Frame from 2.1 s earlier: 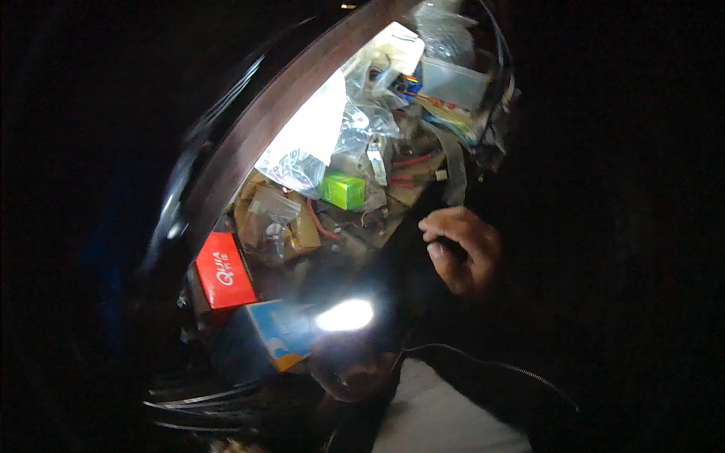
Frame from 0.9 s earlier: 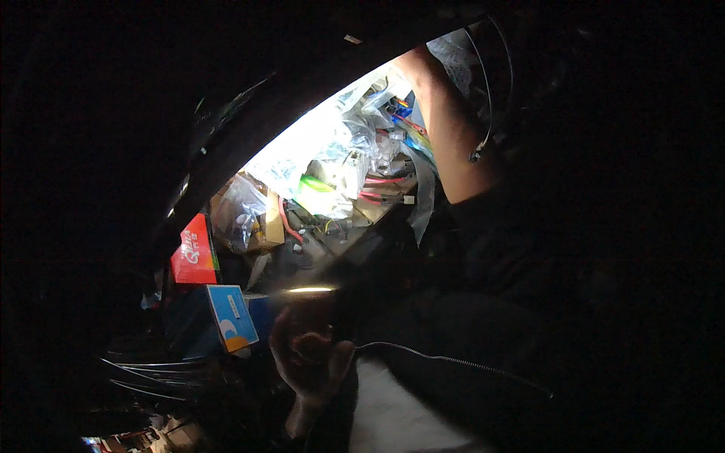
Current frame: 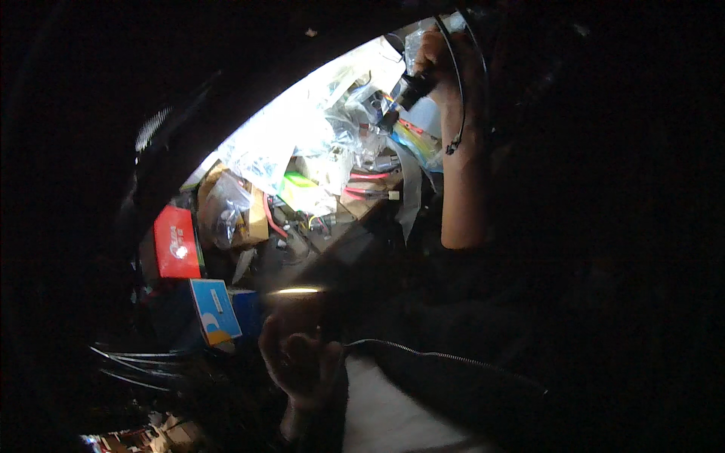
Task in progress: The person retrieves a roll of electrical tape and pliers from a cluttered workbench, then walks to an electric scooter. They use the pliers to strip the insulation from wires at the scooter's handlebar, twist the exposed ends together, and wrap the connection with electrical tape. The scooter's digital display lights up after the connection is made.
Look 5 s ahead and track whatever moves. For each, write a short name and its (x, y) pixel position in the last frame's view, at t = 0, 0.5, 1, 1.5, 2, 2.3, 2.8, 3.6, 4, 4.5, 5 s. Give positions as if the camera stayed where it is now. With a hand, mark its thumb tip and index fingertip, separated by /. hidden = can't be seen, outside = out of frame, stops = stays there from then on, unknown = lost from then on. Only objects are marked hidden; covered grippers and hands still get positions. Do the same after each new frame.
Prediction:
left hand: (338, 348)/(268, 312) (284, 404)/(270, 411) (239, 443)/(237, 444) outside outside outside outside unknown
right hand: (385, 141)/(388, 83) (329, 368)/(284, 351) (268, 406)/(255, 388) (222, 391)/(217, 380) (180, 349)/(179, 341) (158, 369)/(159, 361) (129, 427)/(131, 421) unknown

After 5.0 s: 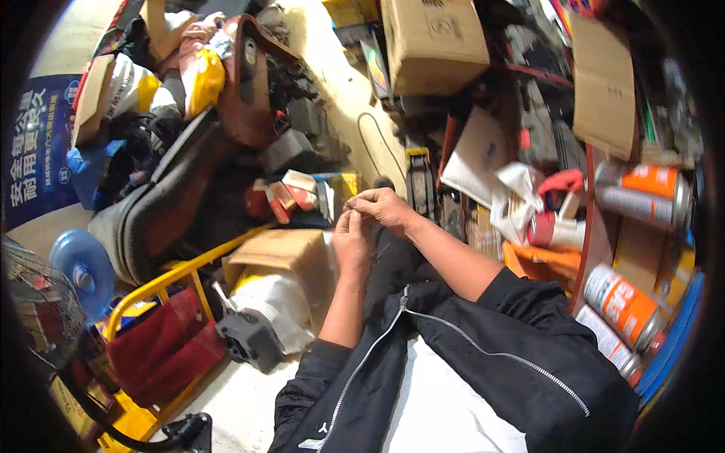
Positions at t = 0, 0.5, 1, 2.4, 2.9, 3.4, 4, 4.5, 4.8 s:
black ignition switch with wire lead: (352, 211) (286, 75) hidden hidden hidden hidden hidden hidden hidden
left hand: (354, 209)/(360, 206) (281, 71)/(284, 77) (205, 1)/(205, 3) outside outside unknown
right hand: (351, 201)/(346, 207) (286, 68)/(288, 74) outside outside unknown

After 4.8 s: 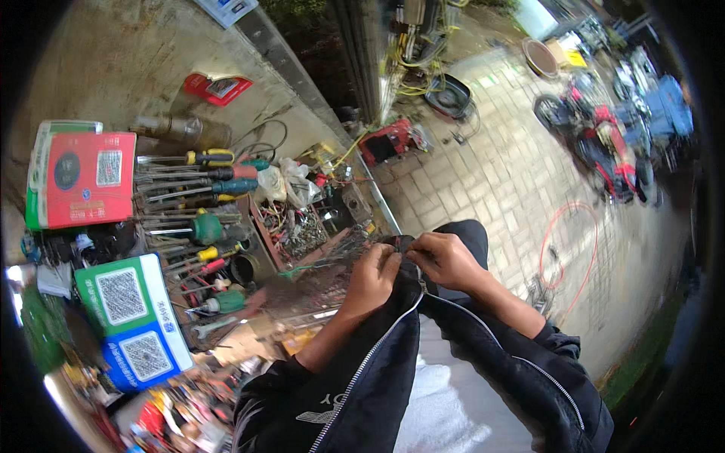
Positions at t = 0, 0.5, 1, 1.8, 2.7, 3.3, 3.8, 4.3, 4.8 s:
black ignition switch with wire lead: (402, 247) (472, 175) (442, 199) hidden hidden hidden (474, 285) (566, 276) (585, 255)
roll of black electrical tape: hidden hidden hidden hidden (424, 287) (458, 285) (487, 304) (579, 281) (594, 253)
left hand: (397, 256)/(394, 253) (470, 177)/(465, 177) (438, 204)/(434, 208) (443, 284)/(444, 280) (417, 293)/(418, 284) (460, 292)/(455, 281) (491, 305)/(475, 305) (577, 279)/(565, 284) (595, 247)/(589, 253)
right hand: (414, 259)/(413, 252) (479, 179)/(479, 175) (460, 158)/(455, 157) (263, 235)/(249, 233) (425, 274)/(416, 282) (386, 258)/(383, 262) (478, 268)/(473, 273) (563, 264)/(558, 272) (550, 286)/(543, 290)

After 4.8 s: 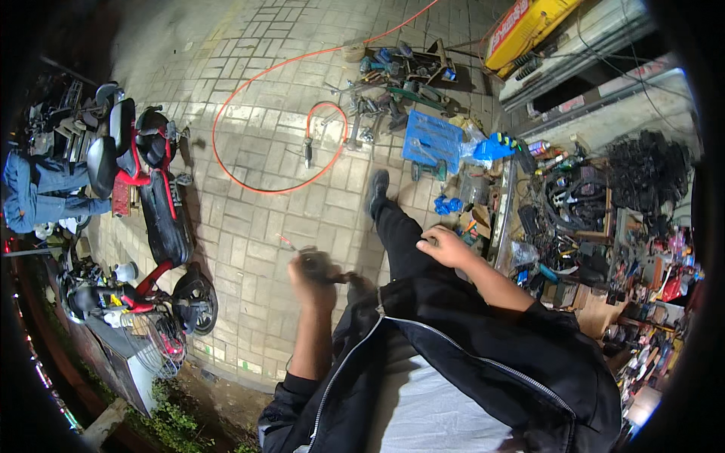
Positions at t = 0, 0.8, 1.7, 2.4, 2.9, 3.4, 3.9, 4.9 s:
black ignition switch with wire lead: (338, 276) (356, 86) (319, 62) (122, 158) (90, 151) stops
roll of black electrical tape: (313, 265) hidden hidden (135, 187) (94, 237) (107, 176) (91, 173) (91, 173)
yellow and black pliers: hidden hidden (356, 73) (183, 137) (126, 121) (115, 153) (115, 121) (86, 248)
left hand: (294, 255)/(311, 249) (350, 98)/(357, 104) (312, 91)/(321, 96) (127, 199)/(137, 190) (92, 228)/(92, 237) (113, 172)/(104, 180) (89, 187)/(97, 192) (97, 276)/(102, 287)
right hand: (418, 246)/(423, 236) (380, 89)/(383, 87) (351, 77)/(358, 81) (183, 158)/(187, 165) (126, 143)/(130, 140) (119, 153)/(117, 151) (114, 130)/(117, 123) (84, 238)/(87, 245)

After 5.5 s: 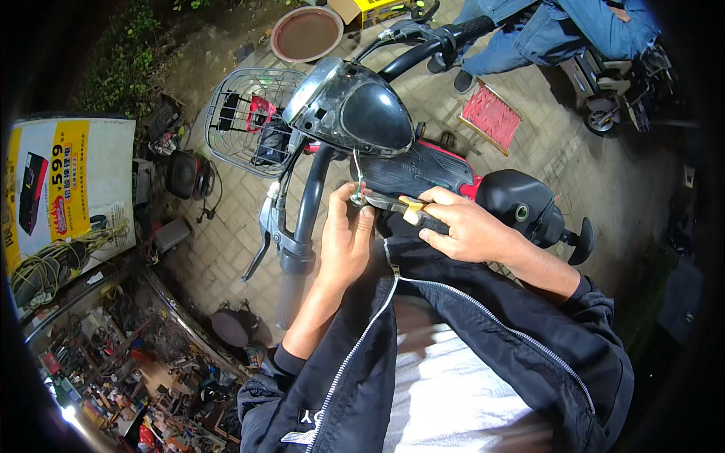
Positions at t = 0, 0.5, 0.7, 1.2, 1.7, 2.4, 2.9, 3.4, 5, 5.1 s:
yellow and black pliers: (408, 208) (405, 205) (406, 206) (407, 203) (405, 206) (408, 205) (403, 204) (401, 199) (439, 253) (445, 250)
round switch with silver end: (359, 199) (359, 200) (359, 199) (361, 199) (362, 201) (363, 205) (361, 204) (362, 202) (433, 231) (440, 231)
left hand: (369, 208)/(359, 185) (372, 206)/(356, 183) (372, 208)/(357, 185) (372, 207)/(361, 186) (375, 209)/(364, 186) (374, 215)/(361, 185) (371, 216)/(356, 185) (370, 215)/(347, 176) (433, 240)/(431, 223) (437, 242)/(436, 225)
right hand: (424, 235)/(412, 216) (425, 230)/(421, 211) (420, 228)/(418, 213) (420, 226)/(410, 200) (415, 229)/(408, 208) (422, 229)/(417, 203) (416, 232)/(415, 206) (415, 223)/(402, 202) (435, 276)/(442, 243) (445, 269)/(456, 244)

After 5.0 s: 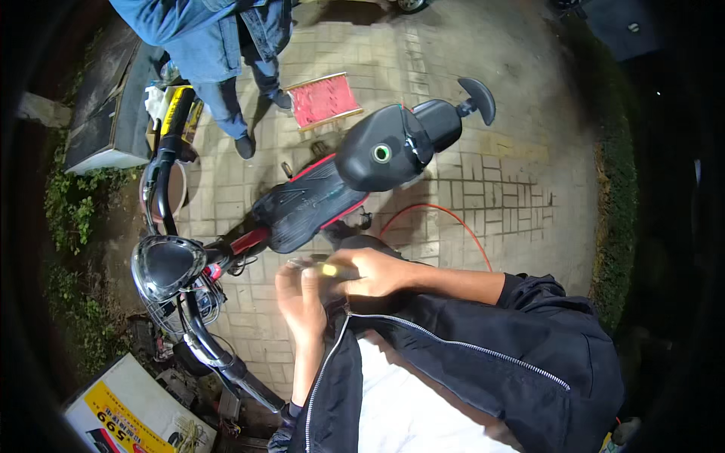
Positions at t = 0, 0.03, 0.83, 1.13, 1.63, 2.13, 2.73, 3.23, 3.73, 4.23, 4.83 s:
yellow and black pliers: (328, 270) (338, 259) (299, 241) (269, 262) (223, 273) (215, 277) (211, 269) (217, 255) (216, 266) (211, 262) (240, 253)
round switch with silver end: (300, 265) (308, 257) (215, 330) hidden hidden hidden hidden hidden hidden hidden hidden
red and green scooter wires: hidden hidden (204, 303) (201, 297) (197, 288) (215, 290) (209, 284) (207, 281) (207, 282) (209, 280) (214, 279)
left hand: (304, 272)/(295, 260) (312, 268)/(304, 256) (217, 317)/(206, 310) (202, 297)/(200, 281) (211, 301)/(206, 295) (223, 298)/(215, 284) (214, 293)/(211, 285) (198, 296)/(197, 286) (213, 290)/(210, 278) (217, 290)/(213, 281) (204, 283)/(212, 278)
right hand: (340, 290)/(327, 259) (351, 273)/(345, 244) (312, 259)/(313, 240) (287, 283)/(291, 269) (229, 301)/(223, 283) (228, 295)/(210, 280) (232, 286)/(217, 271) (230, 280)/(219, 269) (232, 287)/(220, 281) (224, 284)/(211, 274) (261, 268)/(241, 255)

